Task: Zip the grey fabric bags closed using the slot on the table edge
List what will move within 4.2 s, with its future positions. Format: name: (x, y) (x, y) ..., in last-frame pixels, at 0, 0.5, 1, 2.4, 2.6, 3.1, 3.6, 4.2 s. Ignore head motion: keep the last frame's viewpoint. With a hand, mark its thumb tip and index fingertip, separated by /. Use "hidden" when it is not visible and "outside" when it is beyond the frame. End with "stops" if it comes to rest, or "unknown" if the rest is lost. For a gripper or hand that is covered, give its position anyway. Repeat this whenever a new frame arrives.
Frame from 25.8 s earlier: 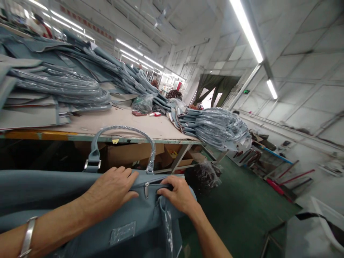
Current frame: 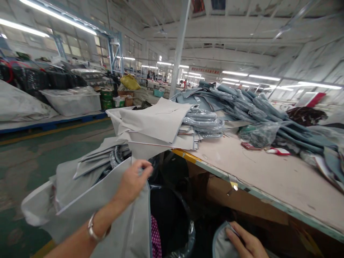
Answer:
grey fabric bag with blue zipper edges: (123, 219) (122, 217) (143, 224) (224, 203) stops
left hand: (152, 175)/(149, 174) (121, 166)/(122, 169) (183, 157)/(175, 157) (232, 186)/(222, 186) (231, 186)/(221, 186) (233, 187)/(223, 188) (235, 185)/(225, 187) (236, 185)/(225, 187)
right hand: (224, 231)/(222, 237) (234, 228)/(232, 236) outside (243, 190)/(249, 199) (242, 191)/(248, 199) (241, 190)/(245, 198) (240, 188)/(243, 195) (240, 186)/(243, 193)

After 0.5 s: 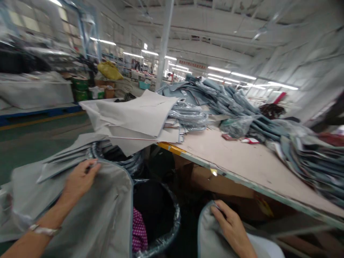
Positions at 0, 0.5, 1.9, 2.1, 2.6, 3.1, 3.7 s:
grey fabric bag with blue zipper edges: (102, 215) (122, 218) (204, 187) stops
left hand: (99, 163)/(100, 166) (162, 148)/(156, 148) (211, 171)/(203, 173) (210, 171)/(202, 173) (212, 173)/(204, 174) (213, 171)/(205, 173) (214, 171)/(205, 173)
right hand: (211, 206)/(210, 213) (313, 218)/(304, 228) (220, 174)/(224, 181) (219, 175)/(223, 181) (218, 174)/(221, 180) (218, 172)/(220, 179) (217, 171)/(219, 177)

